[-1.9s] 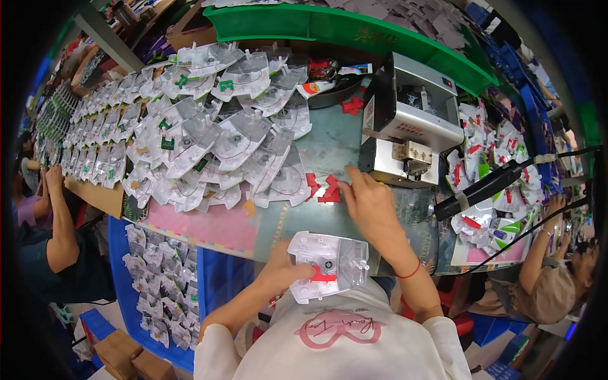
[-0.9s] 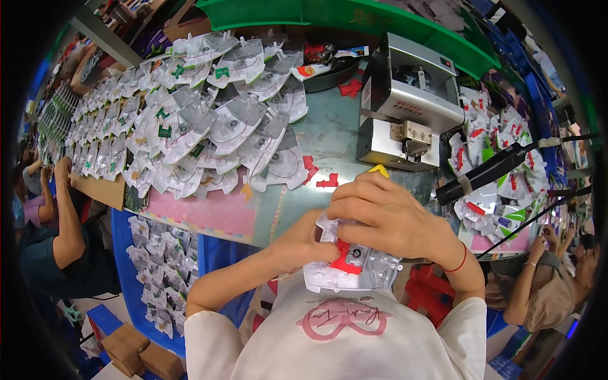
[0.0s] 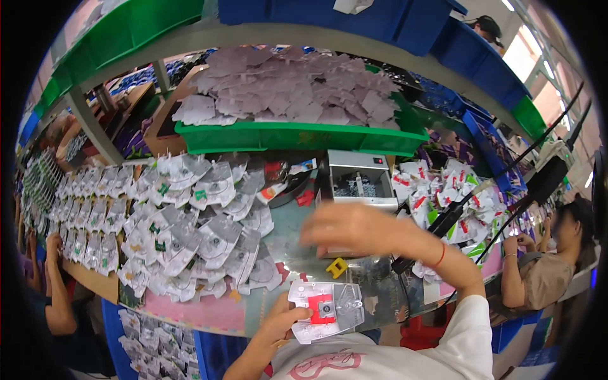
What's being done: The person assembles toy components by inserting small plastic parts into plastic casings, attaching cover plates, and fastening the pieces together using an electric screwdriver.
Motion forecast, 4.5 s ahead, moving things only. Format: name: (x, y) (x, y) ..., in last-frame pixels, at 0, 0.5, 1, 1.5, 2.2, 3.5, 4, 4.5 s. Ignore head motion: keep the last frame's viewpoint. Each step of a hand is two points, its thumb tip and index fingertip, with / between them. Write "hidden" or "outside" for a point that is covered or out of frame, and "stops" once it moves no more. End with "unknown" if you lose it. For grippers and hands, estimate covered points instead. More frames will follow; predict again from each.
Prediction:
clear and white plastic casing: (326, 310) (327, 310) (335, 306) (340, 280) (346, 286) (356, 288) (352, 292) (345, 290)
small red plastic part: (321, 299) (323, 299) (331, 296) (339, 268) (344, 276) (353, 277) (348, 282) (346, 283)
white cover plate: hidden hidden (381, 106) (381, 258) (373, 275) (381, 278) (372, 285) (365, 281)
left hand: (311, 312)/(318, 294) (312, 313)/(318, 297) (319, 310)/(324, 292) (330, 286)/(333, 267) (342, 288)/(343, 271) (354, 291)/(358, 275) (348, 295)/(353, 278) (345, 297)/(343, 268)
right hand: (328, 249)/(313, 243) (367, 109)/(361, 111) (404, 105)/(401, 102) (398, 244)/(397, 240) (399, 258)/(395, 251) (398, 278)/(393, 269) (384, 293)/(375, 270) (364, 310)/(362, 266)

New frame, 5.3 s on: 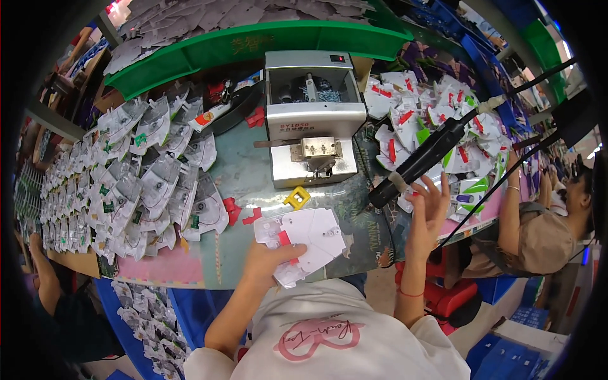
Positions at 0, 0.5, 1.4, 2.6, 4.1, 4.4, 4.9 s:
clear and white plastic casing: (283, 245) (276, 244) (277, 233) (289, 239) (306, 237) (295, 231) (287, 227)
small red plastic part: (283, 237) (276, 236) (276, 225) (289, 231) (307, 228) (294, 224) (287, 217)
white cover plate: (314, 237) (304, 231) (299, 216) (313, 227) (328, 226) (315, 219) (309, 212)
black electric screwdriver: (420, 161) (417, 139) (410, 145) (431, 148) (440, 193) (407, 118) (417, 199)
left hand: (304, 249)/(296, 223) (296, 247)/(291, 223) (294, 233)/(286, 213) (304, 244)/(300, 217) (322, 243)/(319, 224) (310, 235)/(309, 214) (306, 227)/(300, 206)
right hand: (416, 196)/(440, 174) (371, 171)/(372, 156) (324, 184)/(323, 173) (334, 160)/(338, 150) (336, 214)/(342, 201) (324, 144)/(334, 148) (331, 254)/(333, 244)

